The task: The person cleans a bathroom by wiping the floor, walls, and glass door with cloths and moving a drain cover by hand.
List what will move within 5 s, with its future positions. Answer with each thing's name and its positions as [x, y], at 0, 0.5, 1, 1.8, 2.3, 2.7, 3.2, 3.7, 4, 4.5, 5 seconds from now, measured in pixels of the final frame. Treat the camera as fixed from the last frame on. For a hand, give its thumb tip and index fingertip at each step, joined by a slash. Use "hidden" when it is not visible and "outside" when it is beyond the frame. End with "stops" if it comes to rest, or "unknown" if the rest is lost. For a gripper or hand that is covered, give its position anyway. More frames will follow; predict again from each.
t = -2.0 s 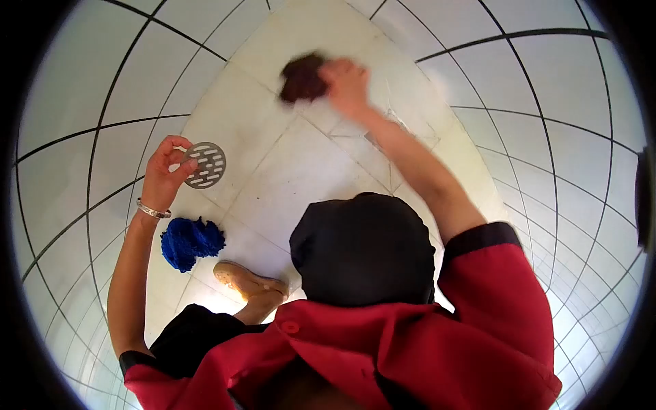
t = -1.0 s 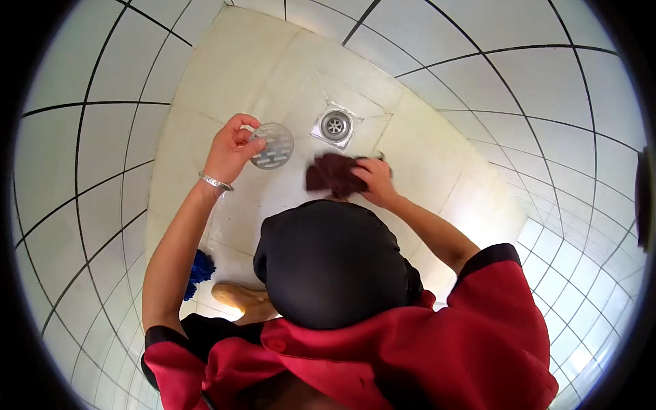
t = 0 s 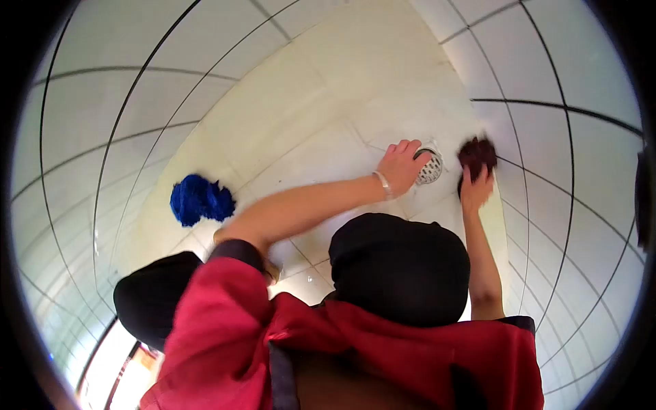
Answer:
dark brown cloth: [477, 159] [306, 146] [265, 187] [213, 187] [157, 169] [250, 68] [199, 154] [267, 170] [309, 230] [331, 260] [365, 335]
round slotted metal drain cover: [426, 165] [419, 147] stops
fluffy blue cloth: [201, 201] [201, 201] [191, 185] [141, 266] [141, 266] [141, 266] hidden hidden hidden hidden hidden
left hand: [414, 163]/[420, 150] [178, 226]/[170, 201] [195, 190]/[198, 174] [173, 211]/[168, 194] [179, 213]/[179, 203] [177, 224]/[177, 217] [198, 175]/[192, 143] [247, 175]/[262, 151] [221, 171]/[217, 168] [266, 245]/[270, 246] [366, 334]/[362, 332]
right hand: [465, 167]/[484, 159] [323, 146]/[317, 136] [279, 195]/[269, 187] [224, 189]/[216, 177] [151, 165]/[158, 156] [249, 87]/[253, 78] [202, 144]/[206, 135] [274, 186]/[273, 166] [341, 236]/[352, 214] [403, 277]/[402, 275] [358, 295]/[383, 263]

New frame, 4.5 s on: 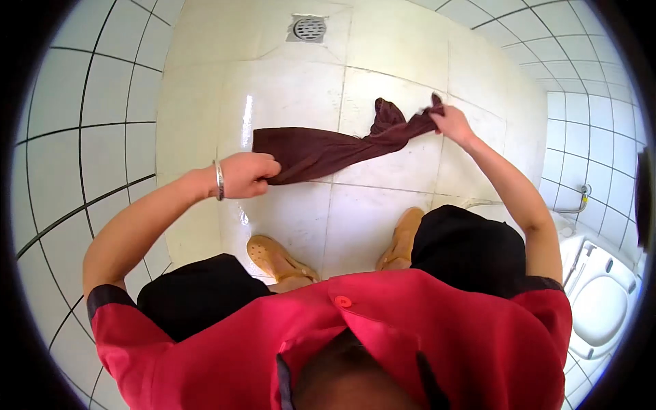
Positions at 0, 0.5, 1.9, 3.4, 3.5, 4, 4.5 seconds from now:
dark brown cloth: [343, 149] [417, 116] [293, 69] [427, 72] [419, 51] [308, 2] [455, 36]
left hand: [261, 182]/[264, 177] [413, 109]/[402, 107] [265, 74]/[274, 61] [429, 53]/[430, 55] [414, 32]/[421, 35] [273, 16]/[279, 2] [436, 31]/[442, 29]
right hand: [430, 112]/[432, 117] [400, 145]/[381, 97] [335, 87]/[328, 77] [432, 105]/[433, 95] [423, 79]/[426, 70] [336, 6]/[337, 5] [481, 60]/[481, 55]

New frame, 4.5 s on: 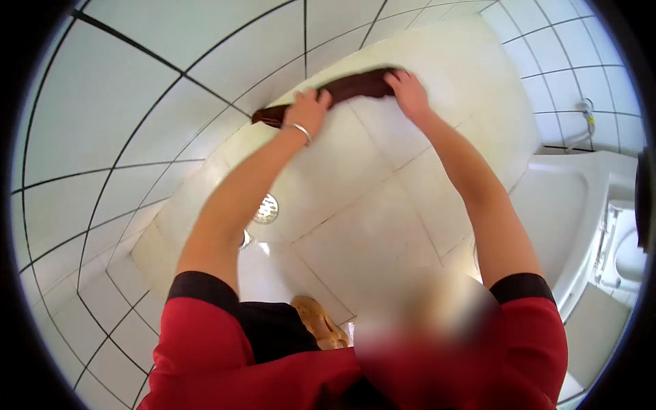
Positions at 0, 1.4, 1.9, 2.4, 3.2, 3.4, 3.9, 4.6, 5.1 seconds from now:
dark brown cloth: [343, 90] [412, 64] [451, 34] [513, 116] [521, 128] [509, 129] [513, 116] [520, 128] [506, 146]
left hand: [320, 111]/[323, 97] [399, 109]/[406, 78] [404, 69]/[406, 43] stops
right hand: [393, 86]/[387, 78] [420, 54]/[421, 47] [474, 28]/[477, 23] [529, 139]/[532, 137] [526, 143]/[529, 144] [509, 149]/[515, 143] [523, 124]/[525, 119] [522, 140]/[527, 139] [495, 154]/[511, 150]

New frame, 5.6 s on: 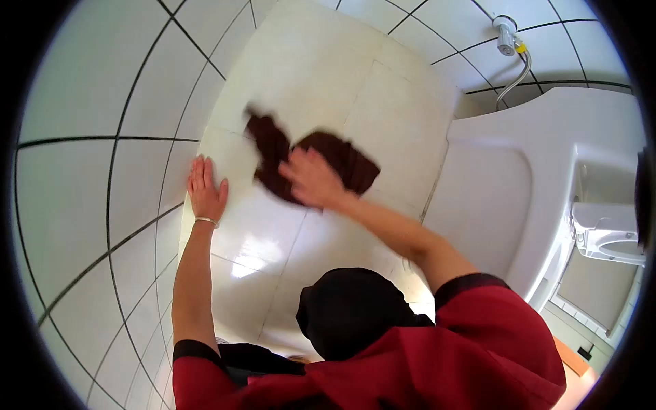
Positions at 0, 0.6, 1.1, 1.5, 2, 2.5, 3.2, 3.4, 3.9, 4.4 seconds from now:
dark brown cloth: [313, 159] [293, 190] [263, 87] [345, 83] [334, 211] [382, 170] [328, 275] [327, 276] [371, 301] [349, 323]
left hand: [221, 181]/[206, 158] [274, 236]/[269, 204] [286, 124]/[265, 106] [342, 126]/[336, 104] [296, 236]/[300, 231] [348, 189]/[365, 173] [290, 279]/[306, 271] [290, 281]/[305, 271] [346, 311]/[355, 309] [320, 333]/[327, 331]
right hand: [295, 188]/[284, 168] [330, 149]/[317, 136] [264, 38]/[262, 25] [387, 61]/[387, 52] [379, 209]/[374, 183] [422, 168]/[427, 159] [379, 286]/[382, 279] [368, 276]/[368, 270] [404, 312]/[405, 299] [389, 315]/[381, 311]

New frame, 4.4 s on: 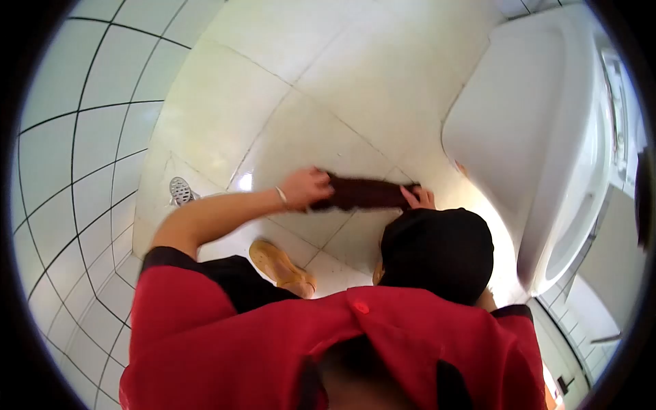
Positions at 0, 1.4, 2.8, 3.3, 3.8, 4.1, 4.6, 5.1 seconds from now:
dark brown cloth: [359, 193] [367, 172] [355, 70] [354, 70] [353, 70] [334, 152] [340, 85] [308, 191]
round slotted metal drain cover: [180, 191] [180, 191] [317, 172] [328, 180] [310, 190] [184, 198] stops
left hand: [317, 193]/[327, 191] [358, 187]/[359, 180] [318, 173]/[307, 175] [326, 172]/[318, 177] [310, 188]/[301, 192] [184, 197]/[183, 205] [174, 217]/[162, 211] [311, 210]/[318, 189]
right hand: [408, 204]/[402, 189] [388, 162]/[386, 148] [343, 48]/[338, 34] [341, 48]/[336, 33] [341, 47]/[336, 32] [327, 190]/[317, 175] [337, 59]/[333, 40] [349, 202]/[342, 186]

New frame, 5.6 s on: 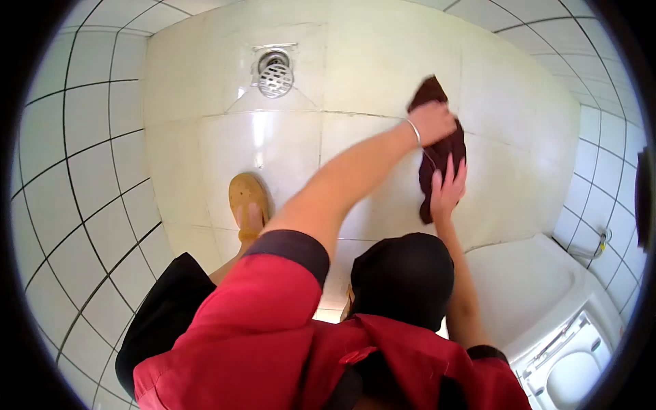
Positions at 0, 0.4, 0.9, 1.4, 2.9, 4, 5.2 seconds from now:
dark brown cloth: [441, 147] [354, 190] [322, 123] [314, 189] [277, 229] [275, 231] [267, 154]
round slotted metal drain cover: [275, 81] [275, 81] [275, 81] [275, 81] [267, 149] [298, 84] [281, 70]
left hand: [440, 131]/[446, 126] [342, 205]/[349, 186] [296, 115]/[305, 106] [302, 179]/[305, 170] [256, 247]/[259, 236] [255, 246]/[259, 234] [264, 128]/[265, 123]
right hand: [436, 172]/[450, 157] [391, 219]/[381, 208] [345, 144]/[333, 121] [338, 206]/[324, 191] [255, 151]/[268, 135] [291, 76]/[308, 58] [288, 199]/[275, 173]

